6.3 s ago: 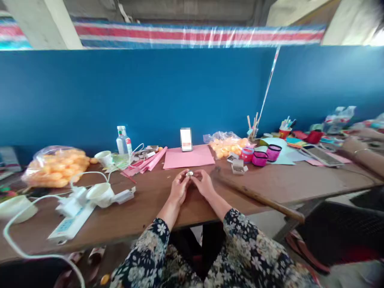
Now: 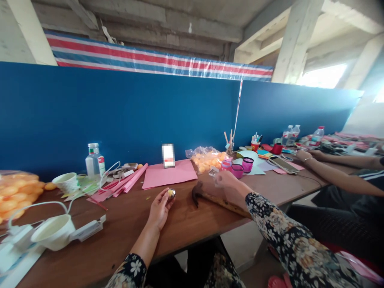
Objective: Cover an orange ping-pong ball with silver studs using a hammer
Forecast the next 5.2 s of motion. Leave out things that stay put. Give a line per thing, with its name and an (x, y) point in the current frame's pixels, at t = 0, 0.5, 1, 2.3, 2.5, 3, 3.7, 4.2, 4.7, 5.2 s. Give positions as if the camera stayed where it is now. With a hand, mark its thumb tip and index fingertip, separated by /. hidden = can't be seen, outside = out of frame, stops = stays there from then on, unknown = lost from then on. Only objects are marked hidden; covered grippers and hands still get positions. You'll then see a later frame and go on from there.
right hand: (221, 181)/(219, 183) (220, 180)/(218, 180) (217, 182)/(216, 178) (174, 196)/(177, 196) stops

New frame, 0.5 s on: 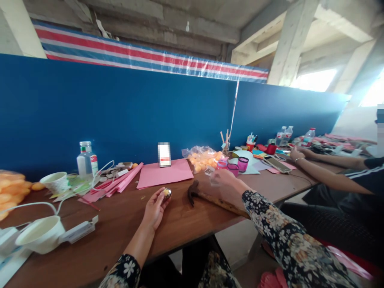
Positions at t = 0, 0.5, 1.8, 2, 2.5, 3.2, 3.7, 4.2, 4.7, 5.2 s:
right hand: (216, 179)/(214, 179) (213, 181)/(212, 177) (170, 196)/(173, 196) (170, 197)/(173, 198) stops

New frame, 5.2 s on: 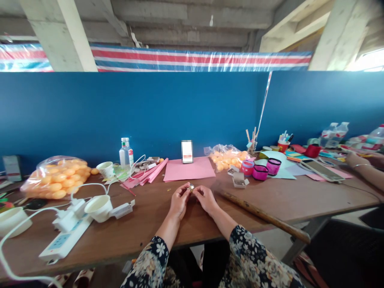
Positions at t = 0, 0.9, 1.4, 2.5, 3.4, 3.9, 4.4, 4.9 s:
right hand: (194, 191)/(194, 193) (194, 191)/(194, 192) (194, 189)/(194, 190) (195, 190)/(193, 185) stops

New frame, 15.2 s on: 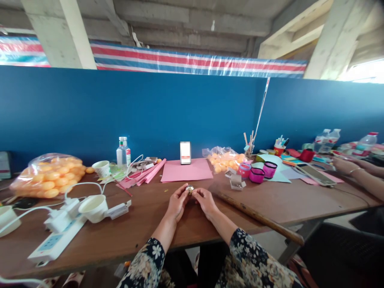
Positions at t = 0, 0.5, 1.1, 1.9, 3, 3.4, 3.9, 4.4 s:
right hand: (193, 192)/(193, 194) (193, 192)/(193, 195) (193, 193)/(193, 196) (192, 193)/(193, 196) (194, 190)/(195, 191) (193, 192)/(193, 189) stops

